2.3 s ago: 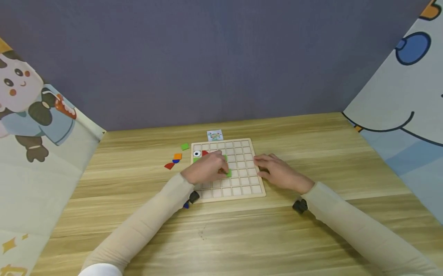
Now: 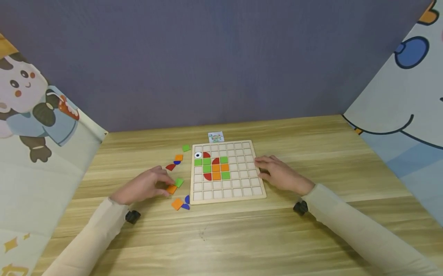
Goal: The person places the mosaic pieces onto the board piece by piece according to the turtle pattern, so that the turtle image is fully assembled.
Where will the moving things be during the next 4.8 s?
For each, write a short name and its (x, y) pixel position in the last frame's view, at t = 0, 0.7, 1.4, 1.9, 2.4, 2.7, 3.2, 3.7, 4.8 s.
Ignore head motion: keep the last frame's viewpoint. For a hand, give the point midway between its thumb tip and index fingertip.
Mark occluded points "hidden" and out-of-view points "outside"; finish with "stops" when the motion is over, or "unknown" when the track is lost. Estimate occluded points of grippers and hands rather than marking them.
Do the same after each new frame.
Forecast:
orange square tile: (172, 189) (174, 187) (174, 183) (185, 169) (215, 160) (228, 160) (235, 160) stops
left hand: (173, 193) (174, 191) (174, 187) (185, 173) (216, 164) (230, 162) (237, 163) (235, 161) (182, 155)

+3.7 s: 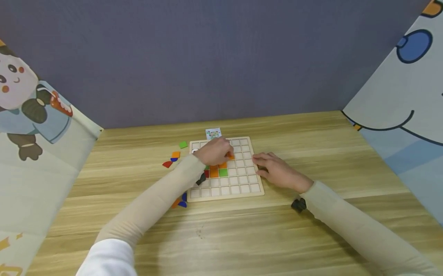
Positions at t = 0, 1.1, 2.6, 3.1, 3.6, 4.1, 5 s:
green square tile: (177, 178) (177, 178) (179, 177) (183, 171) (202, 163) (229, 167) (232, 165)
left hand: (233, 158) (178, 153) (179, 180) (183, 175) (203, 169) (227, 172) (232, 168)

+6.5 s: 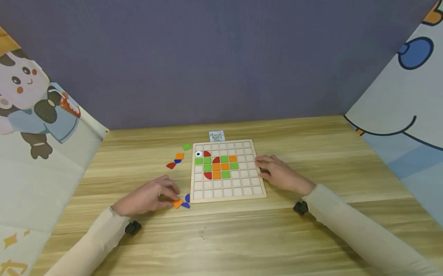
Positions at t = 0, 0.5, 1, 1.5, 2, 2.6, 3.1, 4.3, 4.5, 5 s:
orange square tile: (177, 203) (178, 203) (187, 187) (218, 174) (235, 174) stops
red quarter-circle tile: (171, 166) (171, 166) (171, 166) (171, 166) (171, 166) (171, 166) hidden (171, 164) (171, 164) (189, 157)
left hand: (177, 207) (176, 208) (185, 193) (217, 183) (237, 178) (236, 178) (202, 162) (175, 168) (175, 167) (192, 161)

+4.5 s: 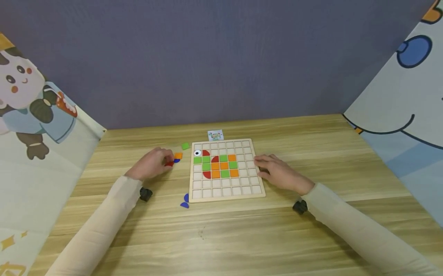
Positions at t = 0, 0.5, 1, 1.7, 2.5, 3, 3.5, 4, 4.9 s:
red quarter-circle tile: (170, 163) (188, 157) (218, 156) (242, 158) stops
left hand: (173, 167) (191, 161) (220, 162) (242, 161) (243, 158) (239, 159) (232, 156) (195, 155) (173, 160)

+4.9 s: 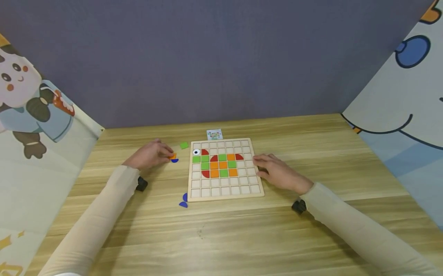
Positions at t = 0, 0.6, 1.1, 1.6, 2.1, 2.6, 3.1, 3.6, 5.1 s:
orange square tile: (173, 156) (176, 152) (204, 153) (234, 165) (242, 165) stops
left hand: (172, 160) (177, 156) (203, 159) (235, 169) (244, 167) (244, 168) (238, 167) (201, 152) (185, 149)

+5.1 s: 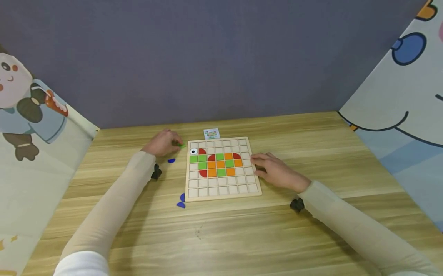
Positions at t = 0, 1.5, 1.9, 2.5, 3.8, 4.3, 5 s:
green square tile: (179, 143) (202, 148) (233, 167) (242, 171) stops
left hand: (182, 149) (203, 152) (236, 172) (242, 176) (206, 166) (175, 163) (174, 162)

